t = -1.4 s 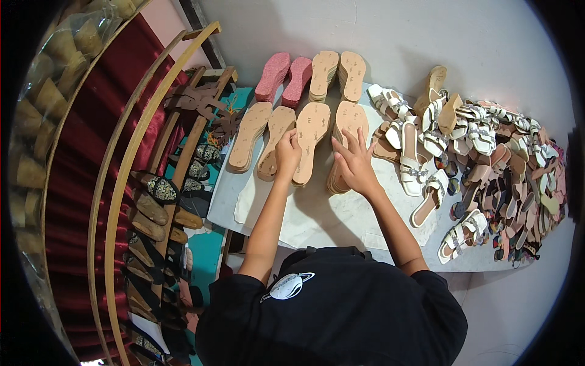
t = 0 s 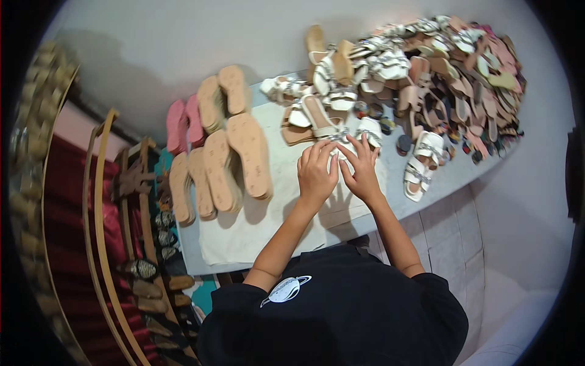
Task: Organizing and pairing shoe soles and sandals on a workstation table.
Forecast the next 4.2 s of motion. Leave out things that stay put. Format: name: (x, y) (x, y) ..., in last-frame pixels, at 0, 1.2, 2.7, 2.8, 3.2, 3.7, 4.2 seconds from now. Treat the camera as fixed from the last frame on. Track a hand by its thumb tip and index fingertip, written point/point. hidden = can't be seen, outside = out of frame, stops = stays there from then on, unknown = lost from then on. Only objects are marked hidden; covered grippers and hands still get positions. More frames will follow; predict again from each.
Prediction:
tan patterned shoe sole: hidden (449, 64) (421, 146) (421, 146) (419, 147) (419, 156) (392, 143)
left hand: (335, 158)/(334, 147) (448, 76)/(435, 57) (403, 170)/(399, 161) (403, 170)/(398, 162) (406, 170)/(404, 166) (403, 179)/(400, 171) (383, 176)/(378, 167)

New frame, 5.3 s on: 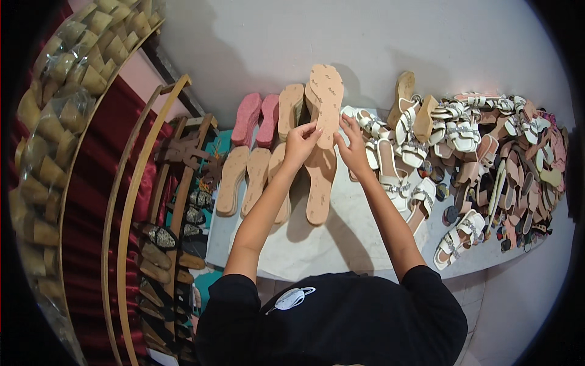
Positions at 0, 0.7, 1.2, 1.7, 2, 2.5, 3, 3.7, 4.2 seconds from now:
tan patterned shoe sole with pale backing: (498, 185) (498, 185) (498, 185) (498, 185) (498, 185) (498, 185) (495, 184) (491, 195) (461, 218)
left hand: (320, 131)/(318, 121) (316, 121)/(313, 117) (316, 124)/(312, 121) (354, 131)/(348, 119) (415, 165)/(414, 152) (474, 213)/(476, 203) (484, 204)/(479, 197) (475, 211)/(474, 201) (438, 235)/(439, 227)
right hand: (337, 135)/(339, 118) (326, 125)/(327, 113) (325, 127)/(329, 117) (360, 136)/(361, 122) (416, 166)/(419, 152) (479, 217)/(484, 207) (490, 219)/(493, 211) (485, 207)/(489, 196) (462, 195)/(471, 172)

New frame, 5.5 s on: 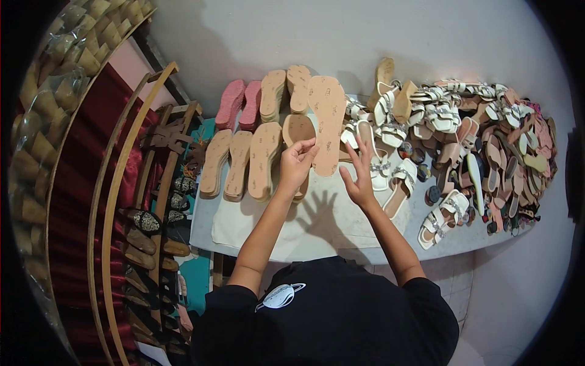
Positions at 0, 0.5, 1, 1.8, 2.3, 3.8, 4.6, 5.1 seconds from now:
tan patterned shoe sole with pale backing: (327, 124) (306, 80) (300, 88) stops
tan patterned shoe sole with pale backing: (475, 181) (475, 181) (475, 181) (475, 181) (475, 181) (475, 172) (437, 210) (396, 197)
left hand: (317, 148)/(317, 140) (300, 96)/(298, 89) (297, 104)/(294, 96) (296, 104)/(292, 98) (317, 103)/(312, 95) (460, 195)/(460, 184) (434, 187)/(434, 185) (385, 170)/(389, 166)
right hand: (340, 169)/(347, 144) (310, 105)/(315, 92) unknown

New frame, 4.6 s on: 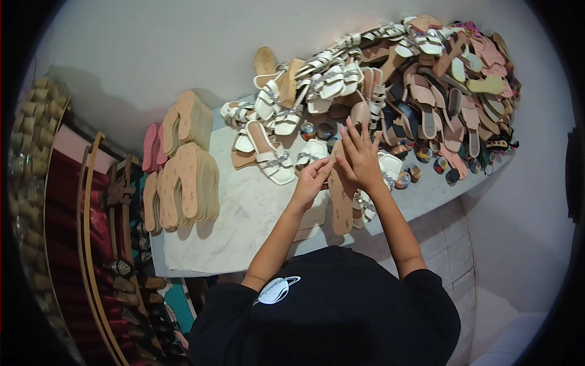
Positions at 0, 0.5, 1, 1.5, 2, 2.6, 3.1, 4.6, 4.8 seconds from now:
tan patterned shoe sole with pale backing: (341, 188) (282, 190) (205, 187) (161, 202) (166, 194) (172, 190) (174, 190) (168, 187) (168, 187)
left hand: (327, 164)/(333, 159) (260, 167)/(268, 161) (188, 170)/(197, 164) (147, 184)/(154, 178) (159, 172)/(162, 171) (165, 167)/(169, 168) (165, 169)/(169, 171) (335, 165)/(333, 151) (359, 146)/(357, 133)
right hand: (336, 160)/(343, 131) (294, 221)/(279, 215) (247, 251)/(232, 236) (198, 242)/(177, 229) (182, 233)/(172, 222) (183, 221)/(176, 212) (187, 226)/(177, 212) (346, 181)/(353, 166) (368, 166)/(373, 153)

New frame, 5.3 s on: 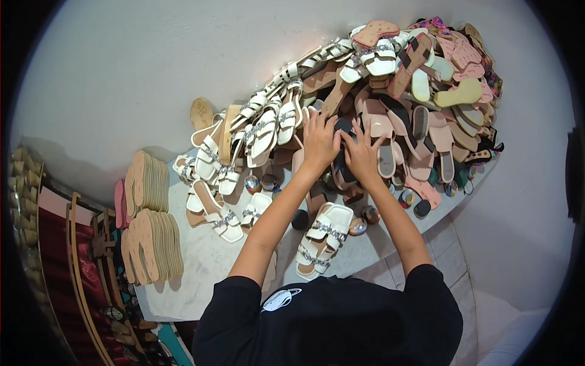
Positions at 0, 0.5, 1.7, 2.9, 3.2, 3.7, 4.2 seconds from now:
tan patterned shoe sole: (335, 94) (325, 86) (328, 175) (323, 202) (317, 222) (304, 213) (285, 229)
tan patterned shoe sole: hidden hidden hidden hidden (337, 246) (323, 203) (323, 203)
left hand: (338, 132)/(334, 117) (325, 100)/(321, 89) (317, 163)/(312, 153) (306, 198)/(305, 190) (300, 200)/(308, 193) (283, 193)/(293, 189) (265, 206)/(274, 203)
right hand: (346, 146)/(344, 134) (330, 111)/(322, 104) (330, 212)/(320, 216) (323, 228)/(336, 203) (314, 217)/(324, 184) (310, 270)/(299, 250) (298, 260)/(288, 241)

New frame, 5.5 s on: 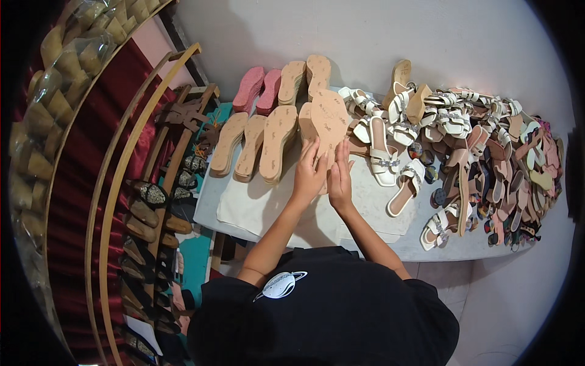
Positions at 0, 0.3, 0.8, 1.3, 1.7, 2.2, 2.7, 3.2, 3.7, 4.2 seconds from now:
tan patterned shoe sole: (329, 133) (315, 131) (313, 135) (313, 142) (313, 143) (313, 143) (312, 142) (312, 137) stops
left hand: (325, 155)/(318, 141) (313, 145)/(307, 133) (312, 149)/(306, 137) (311, 121)/(300, 117) (304, 122)/(302, 119) (305, 121)/(301, 117) unknown

